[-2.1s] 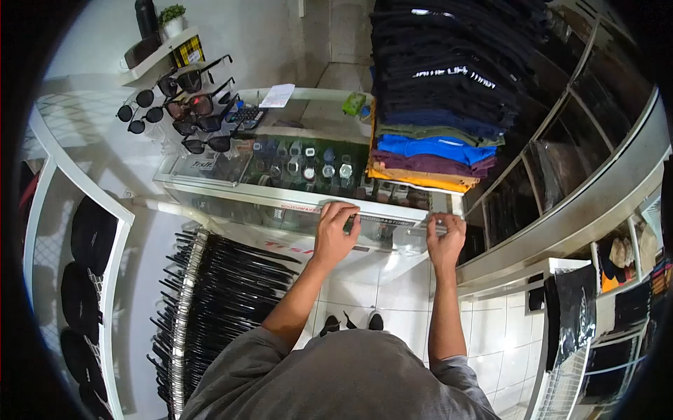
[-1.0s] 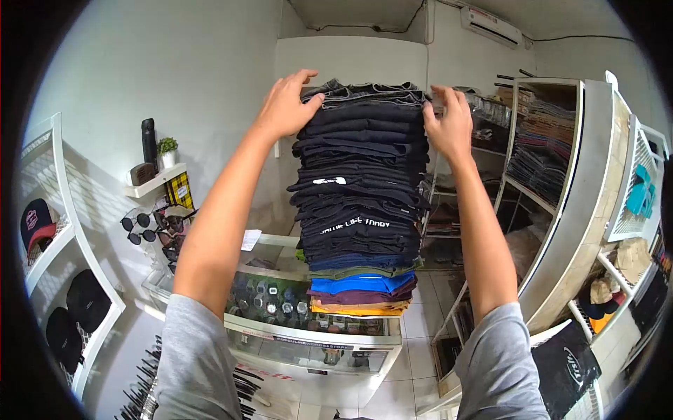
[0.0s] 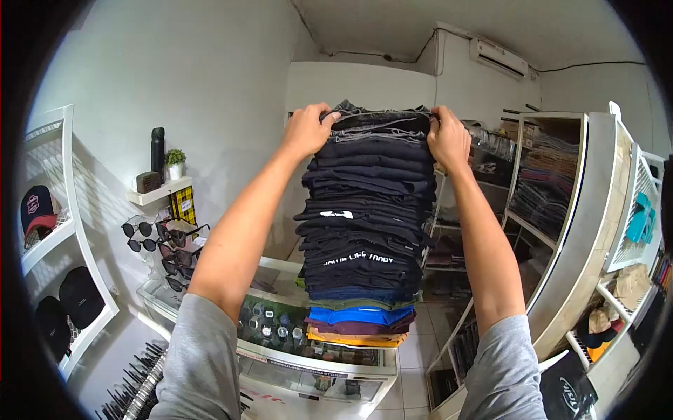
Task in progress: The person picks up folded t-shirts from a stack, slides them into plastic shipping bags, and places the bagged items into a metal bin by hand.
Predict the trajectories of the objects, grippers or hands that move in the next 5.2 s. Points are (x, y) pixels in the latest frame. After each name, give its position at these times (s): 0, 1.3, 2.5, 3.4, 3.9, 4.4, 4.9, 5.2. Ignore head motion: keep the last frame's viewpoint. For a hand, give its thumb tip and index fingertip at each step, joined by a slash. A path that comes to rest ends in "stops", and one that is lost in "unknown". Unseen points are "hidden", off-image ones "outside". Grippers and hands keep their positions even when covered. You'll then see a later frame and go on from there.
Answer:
gray folded HUGSCO t-shirt: (381, 113) (381, 155) (370, 244) (423, 401) outside hidden hidden hidden
left hand: (337, 114)/(329, 114) (330, 136)/(325, 150) (328, 231)/(327, 213) (392, 405)/(392, 375) outside unknown
right hand: (433, 118)/(434, 112) (440, 138)/(433, 142) (422, 230)/(418, 222) (462, 414)/(479, 393) outside unknown

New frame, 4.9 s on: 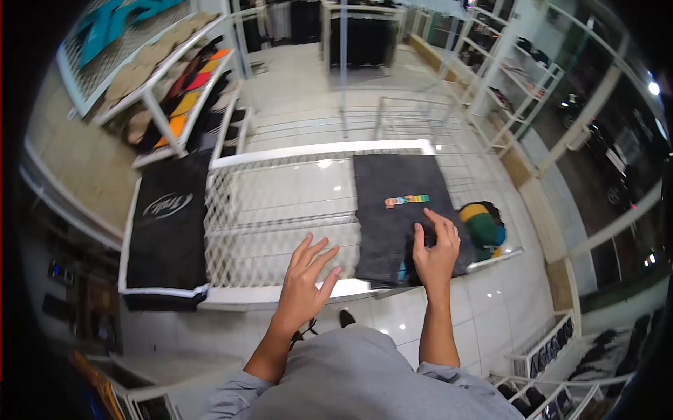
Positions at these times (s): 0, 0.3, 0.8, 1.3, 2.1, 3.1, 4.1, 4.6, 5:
black Trslt plastic shipping bag: (168, 224) (168, 224) (166, 230) (165, 229) (289, 235) (285, 225) stops
left hand: (338, 270)/(336, 250) (200, 280)/(196, 267) (163, 283)/(164, 276) (160, 288)/(157, 274) (250, 311)/(247, 291) (260, 300)/(255, 289) (312, 297)/(309, 274) (318, 288)/(315, 272) (327, 277)/(325, 266)
right hand: (421, 227)/(431, 211) (238, 259)/(240, 248) (191, 236)/(200, 222) (191, 206)/(195, 201) (350, 218)/(363, 218) (357, 165)/(369, 153) (445, 226)/(459, 225) (417, 231)/(417, 224) (394, 253)/(408, 239)

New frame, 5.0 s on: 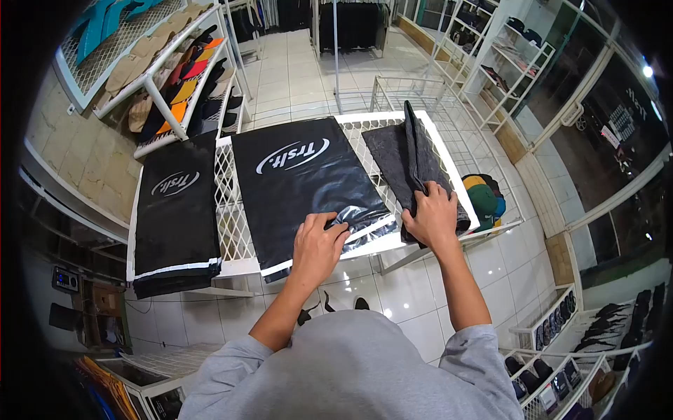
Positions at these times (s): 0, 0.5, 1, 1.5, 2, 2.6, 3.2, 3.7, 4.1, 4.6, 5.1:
gray folded HUGSCO t-shirt: (412, 170) (439, 157) (416, 189) (417, 218) (391, 246) (386, 229) (384, 233) (387, 252) (378, 251) (359, 248) (336, 259)
black Trslt plastic shipping bag: (305, 191) (317, 187) (317, 184) (310, 185) (316, 180) (300, 185) (307, 184) (311, 201) (311, 199) (308, 196) (307, 194)
left hand: (347, 235)/(345, 225) (370, 221)/(365, 211) (333, 246)/(322, 235) (322, 229)/(317, 228) (319, 212)/(316, 212) (305, 215)/(302, 214) (302, 220)/(300, 210) (345, 230)/(345, 217) (353, 279)/(320, 266) (350, 279)/(317, 259) (285, 278)/(261, 266)
right hand: (408, 211)/(420, 198) (463, 178)/(464, 171) (469, 217)/(464, 205) (472, 256)/(467, 242) (456, 273)/(448, 259) (450, 265)/(445, 249) (438, 256)/(435, 242) (404, 257)/(402, 240) (383, 246)/(381, 232) (384, 210)/(395, 188) (387, 237)/(391, 222)

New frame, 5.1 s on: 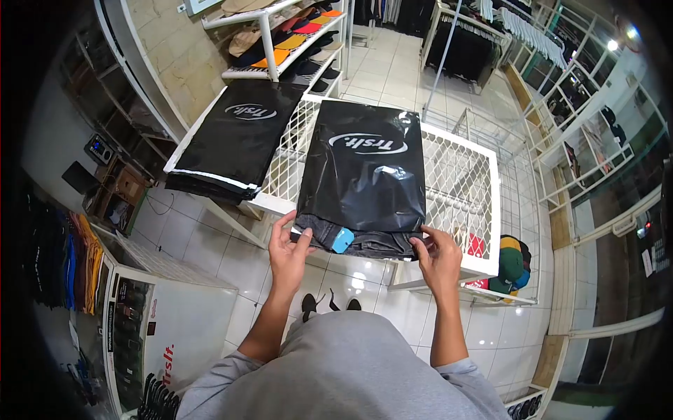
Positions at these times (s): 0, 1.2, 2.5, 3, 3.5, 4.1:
black Trslt plastic shipping bag: (364, 171) (372, 176) (368, 175) (368, 175) (372, 174) (372, 187)
left hand: (309, 230)/(293, 210) (315, 229)/(301, 205) (158, 308)/(154, 297) (284, 255)/(280, 237) (323, 205)/(310, 200) (324, 209)/(315, 200)
right hand: (414, 241)/(423, 230) (425, 247)/(439, 215) (171, 286)/(167, 275) (339, 251)/(343, 240) (421, 220)/(428, 226) (424, 216)/(432, 226)

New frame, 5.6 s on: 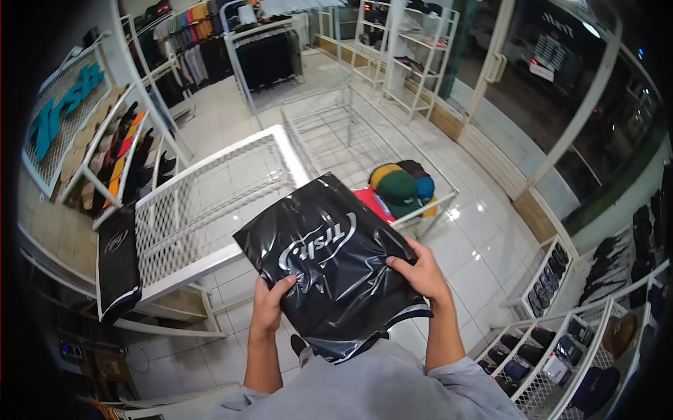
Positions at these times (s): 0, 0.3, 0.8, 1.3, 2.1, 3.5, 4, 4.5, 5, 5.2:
black Trslt plastic shipping bag: (331, 265) (458, 248) (490, 196) (482, 130) (448, 104) (335, 111) (318, 123) stops
left hand: (292, 278)/(293, 259) (429, 245)/(426, 233) (471, 191)/(469, 188) (468, 131)/(464, 129) (447, 107)/(438, 110) (329, 115)/(320, 115) (313, 121)/(303, 119) (335, 130)/(325, 133) (315, 131)/(310, 133) (307, 137)/(302, 137)
right hand: (388, 258)/(387, 244) (498, 255)/(497, 247) (512, 201)/(511, 198) (499, 132)/(497, 133) (446, 95)/(443, 96) (354, 113)/(351, 113) (339, 133)/(340, 135) (331, 125)/(333, 126) stops

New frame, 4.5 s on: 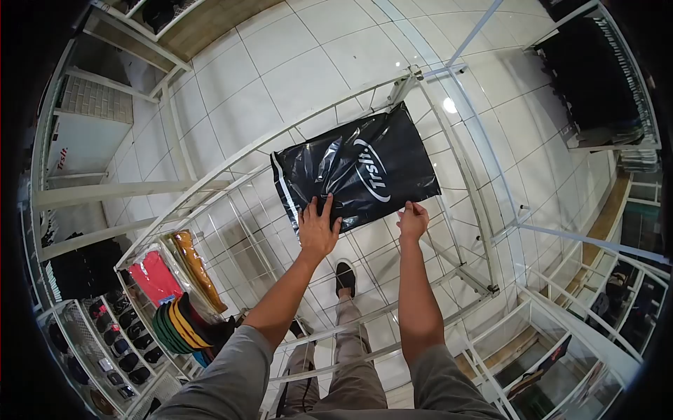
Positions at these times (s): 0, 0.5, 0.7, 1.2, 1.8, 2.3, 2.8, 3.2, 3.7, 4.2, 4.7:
black Trslt plastic shipping bag: (357, 173) (354, 177) (353, 177) (352, 178) (347, 180) (342, 220) stops
left hand: (340, 220)/(329, 194) (306, 171)/(299, 156) (308, 149)/(307, 134) (304, 148)/(303, 142) (333, 232)/(326, 211) (260, 381)/(244, 367) outside (170, 418)/(168, 413) (117, 377)/(115, 371) (66, 304)/(66, 299) unknown
right hand: (407, 201)/(411, 205) (405, 195)/(412, 202) (400, 195)/(404, 201) (405, 197)/(406, 199) (380, 221)/(393, 204) (302, 347)/(300, 336) outside (172, 397)/(170, 392) (110, 365)/(107, 359) (57, 297)/(56, 291) unknown

